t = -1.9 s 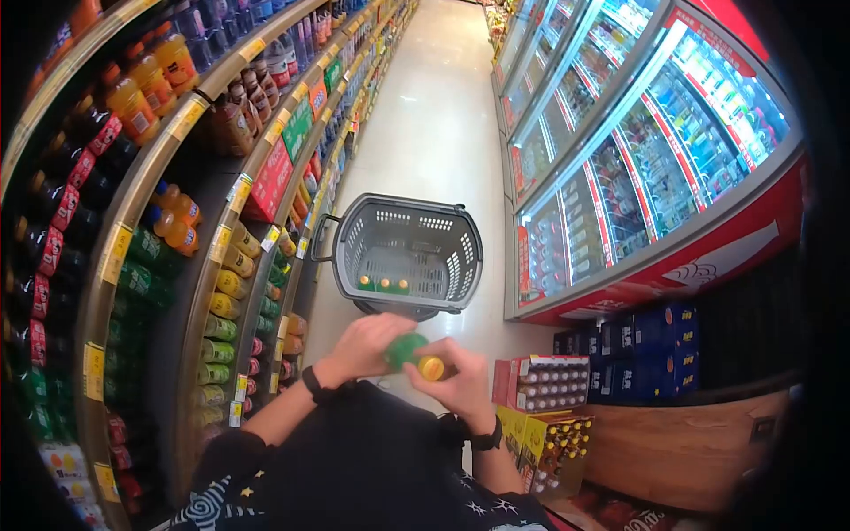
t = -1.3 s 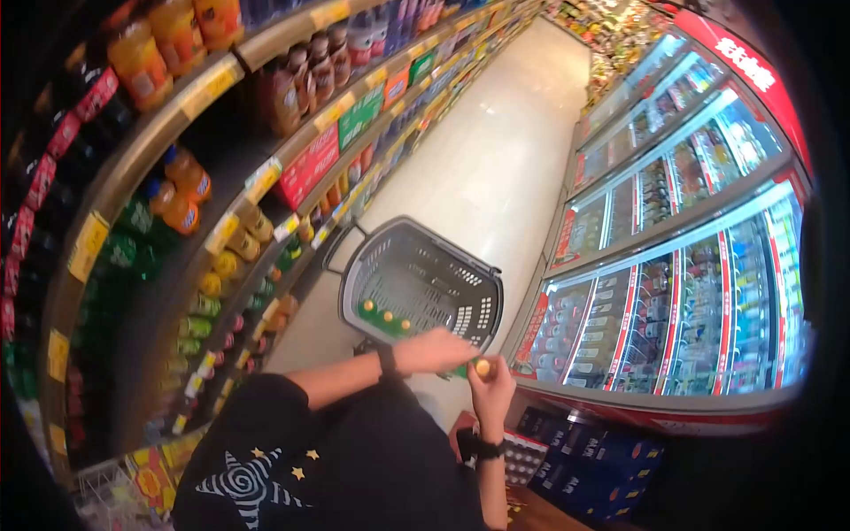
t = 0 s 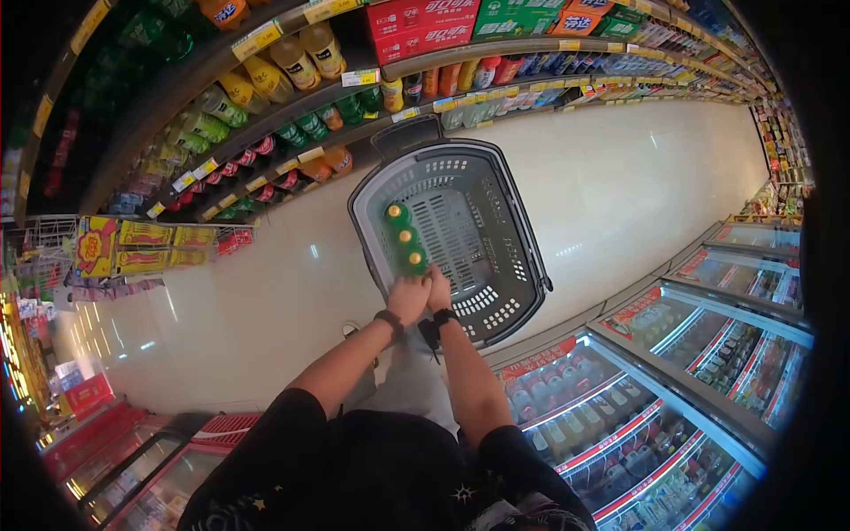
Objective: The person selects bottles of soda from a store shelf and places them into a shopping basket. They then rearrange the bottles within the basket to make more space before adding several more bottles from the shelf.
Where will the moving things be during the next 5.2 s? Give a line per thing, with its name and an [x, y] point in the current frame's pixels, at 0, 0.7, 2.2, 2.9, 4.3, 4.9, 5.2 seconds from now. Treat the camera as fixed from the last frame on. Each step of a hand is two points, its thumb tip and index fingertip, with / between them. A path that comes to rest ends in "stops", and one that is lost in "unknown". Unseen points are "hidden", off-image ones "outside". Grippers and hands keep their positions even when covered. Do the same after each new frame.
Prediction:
green soda bottle with yellow cap: hidden hidden hidden hidden [139, 259] [333, 413] [424, 350]
left hand: [421, 293]/[423, 285] [360, 343]/[356, 340] [181, 324]/[183, 318] [108, 102]/[104, 84] [154, 261]/[123, 233] [316, 406]/[361, 399] [401, 363]/[426, 352]
right hand: [420, 276]/[426, 271] [416, 298]/[432, 271] [302, 288]/[312, 291] [99, 64]/[116, 38] [110, 293]/[114, 295] [306, 470]/[331, 482] [429, 381]/[451, 388]

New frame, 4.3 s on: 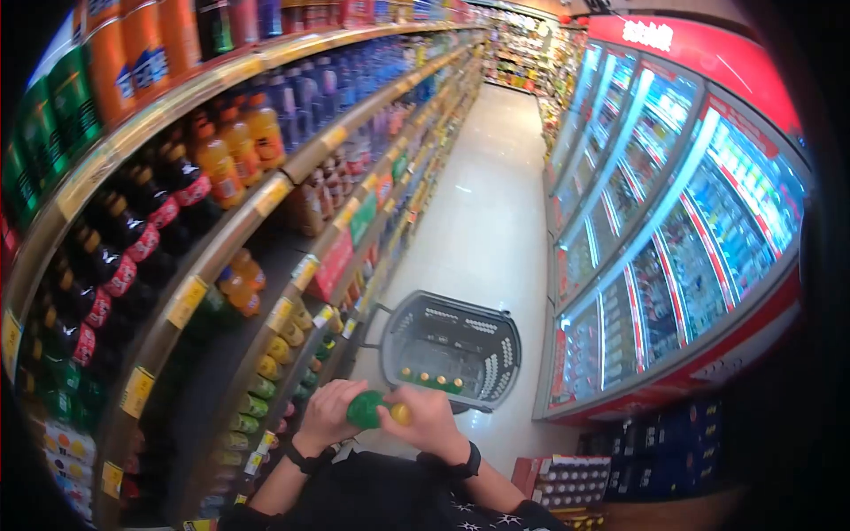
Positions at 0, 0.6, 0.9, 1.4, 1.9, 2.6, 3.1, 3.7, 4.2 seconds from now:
green soda bottle with yellow cap: [367, 410] [491, 412] [489, 377] [478, 382] [471, 388] stops
left hand: [372, 411]/[365, 383] [495, 427]/[504, 402] [497, 387]/[498, 376] [496, 379]/[489, 365] [486, 389]/[479, 382] [469, 490]/[464, 489] outside outside [346, 463]/[338, 455]
right hand: [381, 414]/[391, 402] [524, 401]/[538, 399] [511, 362]/[521, 356] [483, 374]/[482, 367] [474, 387]/[471, 381] [503, 383]/[503, 387] [527, 449]/[524, 447] [434, 460]/[428, 456] [320, 412]/[307, 402]

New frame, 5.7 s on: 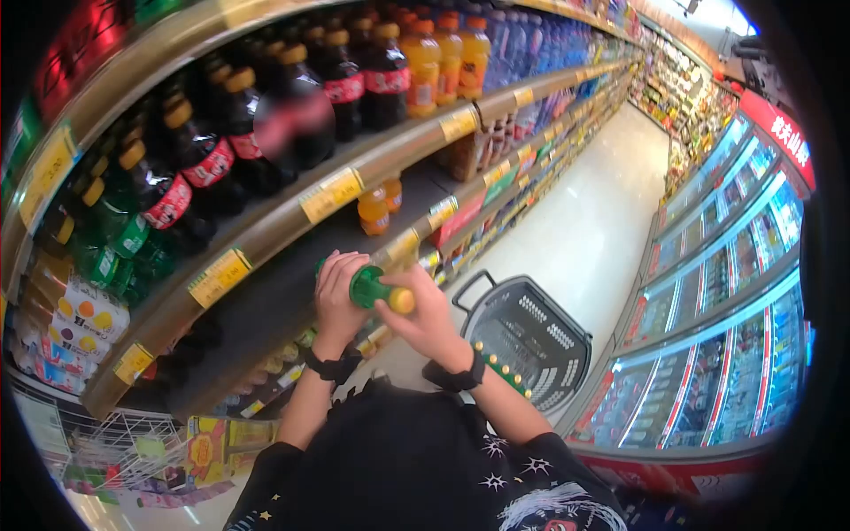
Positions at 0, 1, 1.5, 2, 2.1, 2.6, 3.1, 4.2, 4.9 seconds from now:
green soda bottle with yellow cap: [367, 285] [536, 421] [575, 376] [540, 384] [538, 384] [543, 388] stops
left hand: [375, 283]/[368, 258] [527, 442]/[550, 412] [578, 379]/[583, 364] [544, 390]/[546, 383] [543, 396]/[544, 383] [523, 428]/[521, 423] outside [261, 373]/[235, 354] [222, 303]/[208, 293]
right hand: [381, 307]/[388, 282] [548, 424]/[560, 416] [592, 373]/[597, 367] [544, 383]/[543, 376] [542, 385]/[541, 379] [552, 394]/[555, 385] [519, 466]/[515, 463] [250, 343]/[246, 317] [220, 274]/[220, 266]

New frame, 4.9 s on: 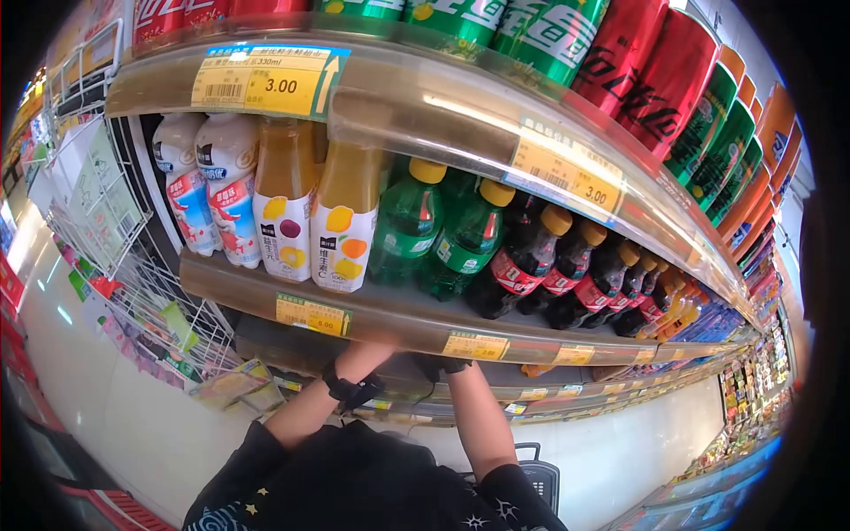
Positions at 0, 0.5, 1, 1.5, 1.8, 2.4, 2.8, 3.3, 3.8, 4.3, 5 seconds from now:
green soda bottle with yellow cap: hidden [415, 360] outside outside outside outside outside outside outside outside outside
left hand: [409, 332]/[403, 312] [413, 377]/[402, 340] [406, 522]/[411, 511] outside outside outside outside outside outside outside [278, 530]/[275, 523]
right hand: [419, 304]/[422, 297] [426, 375]/[442, 358] outside/[513, 516] outside outside outside outside outside outside outside outside

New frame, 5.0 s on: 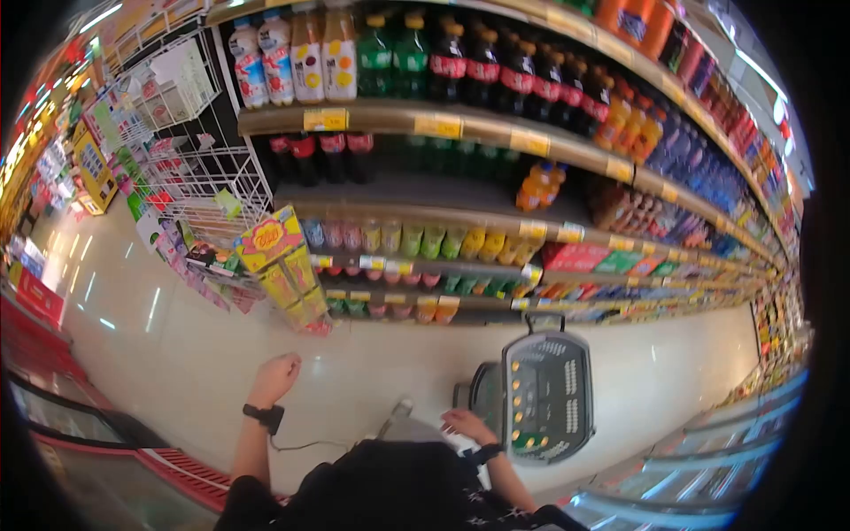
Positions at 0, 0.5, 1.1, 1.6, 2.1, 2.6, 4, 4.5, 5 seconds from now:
green soda bottle with yellow cap: hidden hidden hidden hidden [444, 230] [447, 328] [577, 424] [545, 431] [551, 433]
left hand: [302, 372]/[300, 366] [348, 340]/[347, 329] [411, 160]/[408, 152] [415, 160]/[412, 151] [459, 226]/[462, 200] [442, 367]/[434, 322] [590, 433]/[592, 419] [562, 439]/[561, 431] [552, 453]/[549, 450]
right hand: [442, 417]/[441, 420] [424, 310]/[422, 296] [427, 153]/[429, 148] [418, 152]/[419, 148] [461, 225]/[475, 219] [501, 292]/[502, 296] [594, 425]/[599, 421] [556, 434]/[554, 427] [564, 439]/[564, 437]

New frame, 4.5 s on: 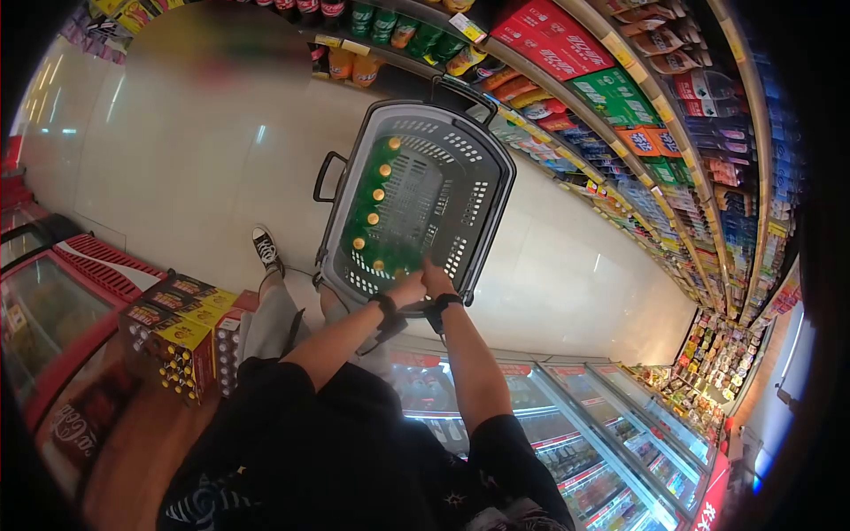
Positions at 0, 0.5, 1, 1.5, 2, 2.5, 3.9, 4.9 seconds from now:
left hand: [425, 286]/[431, 273] [381, 299]/[384, 292] [152, 262]/[155, 249] [109, 256]/[111, 244] [112, 192]/[118, 183] outside unknown
right hand: [423, 274]/[424, 262] [421, 288]/[424, 285] [340, 352]/[344, 342] [283, 279]/[285, 266] [260, 140]/[264, 142] unknown

